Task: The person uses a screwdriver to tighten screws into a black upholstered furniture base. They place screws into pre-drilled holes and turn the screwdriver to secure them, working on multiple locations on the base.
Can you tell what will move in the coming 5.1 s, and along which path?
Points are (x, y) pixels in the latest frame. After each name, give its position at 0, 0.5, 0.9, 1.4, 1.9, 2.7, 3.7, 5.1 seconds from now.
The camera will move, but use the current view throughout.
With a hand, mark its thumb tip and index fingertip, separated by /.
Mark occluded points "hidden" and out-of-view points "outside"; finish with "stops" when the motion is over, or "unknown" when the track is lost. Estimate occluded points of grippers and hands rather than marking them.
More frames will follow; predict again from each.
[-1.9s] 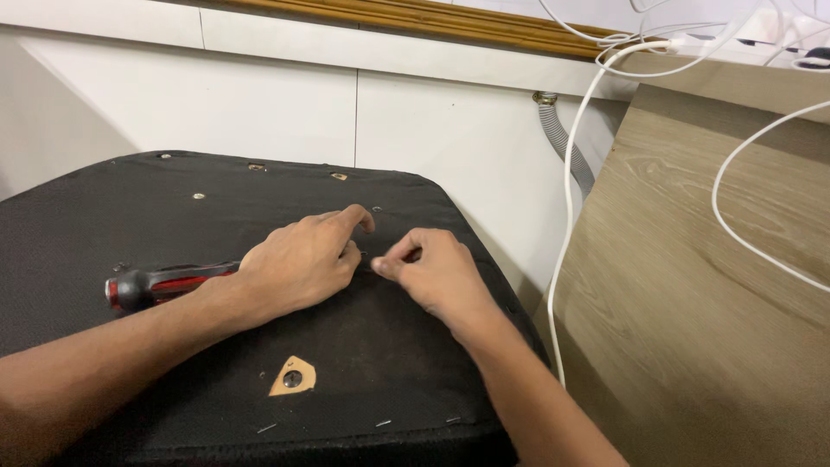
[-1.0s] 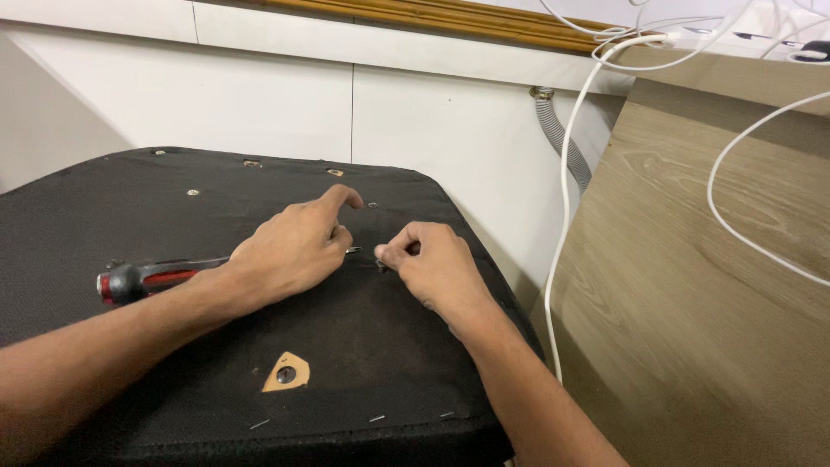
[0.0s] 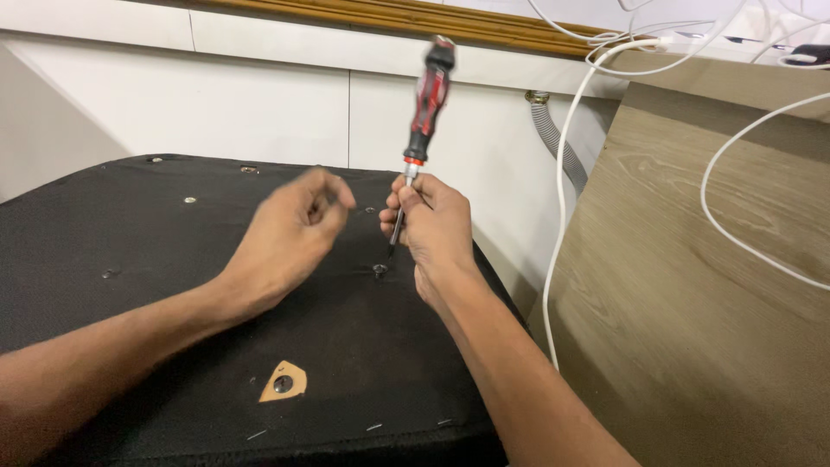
red and black screwdriver: (418, 147) (401, 156) (411, 157) (402, 155) (400, 156) (385, 156) (396, 159) (390, 161)
left hand: (337, 213)/(344, 210) (393, 268)/(378, 268) (391, 279)/(370, 277) (393, 266)/(376, 276) (389, 266)/(372, 279) (381, 263)/(383, 274) (392, 262)/(386, 274) (386, 265)/(375, 281)
right hand: (402, 184)/(387, 190) (389, 199)/(378, 204) (392, 198)/(383, 201) (387, 199)/(382, 202) (377, 205)/(388, 210) (377, 208)/(368, 206) (374, 205)/(371, 212) (374, 205)/(373, 214)

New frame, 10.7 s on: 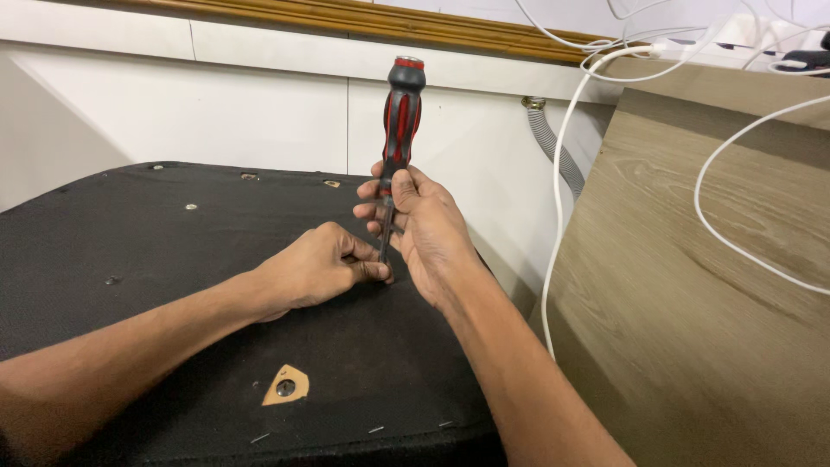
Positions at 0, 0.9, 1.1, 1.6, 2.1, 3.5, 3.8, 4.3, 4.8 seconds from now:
red and black screwdriver: (394, 169) (375, 168) (372, 164) (366, 165) (375, 166) (393, 167) (389, 169) (379, 166) (376, 168)
left hand: (386, 273)/(384, 282) (388, 270)/(382, 284) (388, 268)/(381, 287) (372, 270)/(361, 286) (387, 271)/(375, 292) (381, 274)/(374, 286) (383, 273)/(378, 286) (375, 270)/(364, 286) (386, 269)/(377, 283)
right hand: (398, 172)/(369, 174) (374, 163)/(352, 164) (367, 166)/(350, 166) (350, 171)/(347, 161) (360, 120)/(357, 154) (388, 116)/(367, 141) (386, 114)/(360, 134) (366, 130)/(353, 150) (363, 117)/(342, 132)

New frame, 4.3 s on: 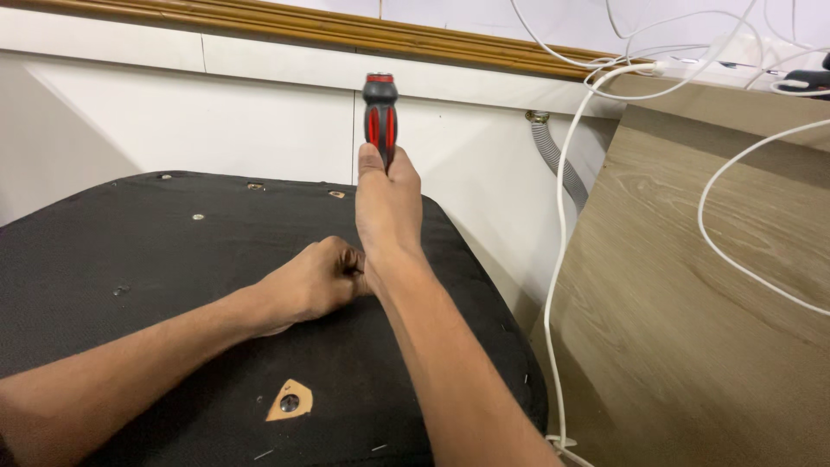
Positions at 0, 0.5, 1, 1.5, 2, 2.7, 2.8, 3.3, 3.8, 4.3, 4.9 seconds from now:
red and black screwdriver: (383, 183) (380, 185) (384, 183) (370, 182) (382, 179) (396, 184) (397, 183) (393, 178) (400, 179) (411, 166) (328, 218)
left hand: (378, 284)/(366, 300) (388, 283)/(379, 297) (383, 282)/(381, 298) (355, 286)/(355, 291) (368, 276)/(357, 296) (386, 279)/(376, 298) (382, 280)/(385, 285) (385, 280)/(380, 295) (366, 283)/(371, 299) (371, 278)/(353, 300) (294, 216)/(301, 219)
right hand: (371, 148)/(358, 167) (368, 136)/(347, 150) (396, 156)/(363, 170) (373, 160)/(341, 177) (385, 157)/(357, 181) (397, 167)/(371, 186) (408, 164)/(380, 173) (393, 160)/(366, 165) (400, 163)/(375, 165) (403, 159)/(394, 159) (327, 200)/(322, 202)

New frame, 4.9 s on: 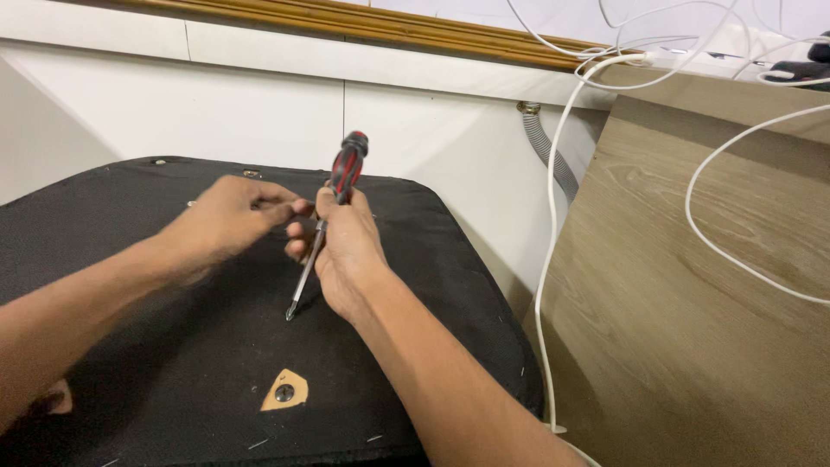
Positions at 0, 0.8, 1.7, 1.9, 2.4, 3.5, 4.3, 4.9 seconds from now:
red and black screwdriver: (328, 211) (321, 237) (283, 243) (294, 245) (290, 251) (262, 249) (280, 255) (269, 251)
small metal screw: (284, 393) (284, 393) (284, 393) (284, 393) (284, 404) hidden (295, 408) (293, 409)
left hand: (295, 210)/(301, 213) (299, 286)/(300, 296) (286, 309)/(289, 307) (281, 309)/(279, 315) (276, 365)/(260, 381) (280, 389)/(265, 399) (293, 385)/(304, 383) (296, 384)/(291, 352)
right hand: (327, 194)/(322, 196) (321, 226)/(298, 231) (286, 236)/(252, 251) (300, 224)/(268, 258) (323, 218)/(254, 279) (286, 204)/(238, 273) (300, 177)/(279, 259) (309, 166)/(220, 230)

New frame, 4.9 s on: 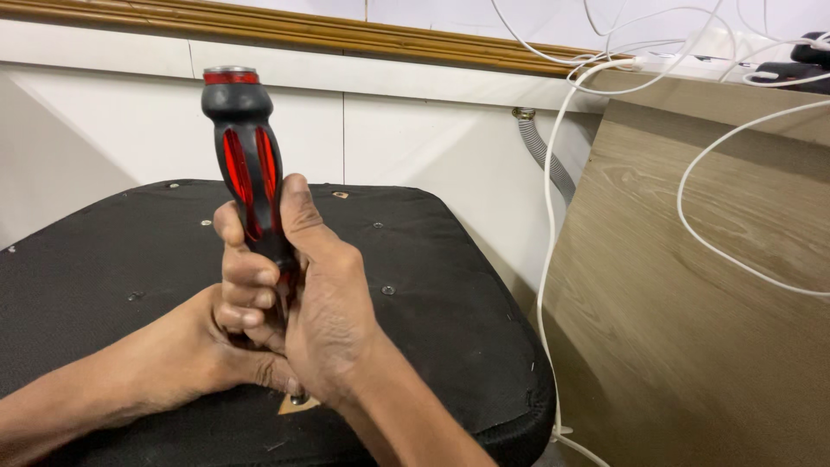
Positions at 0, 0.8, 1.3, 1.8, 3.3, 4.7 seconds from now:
red and black screwdriver: (268, 246) (261, 240) (254, 240) (272, 236) (287, 237) (299, 237)
left hand: (302, 378)/(296, 348) (300, 374)/(304, 376) (300, 369)/(299, 374) (299, 356)/(310, 365) (314, 399)/(295, 412) (304, 382)/(308, 379)
right hand: (303, 162)/(220, 227) (280, 164)/(226, 218) (223, 189)/(203, 219) (265, 205)/(232, 179) (232, 229)/(263, 228) (256, 248)/(278, 210)

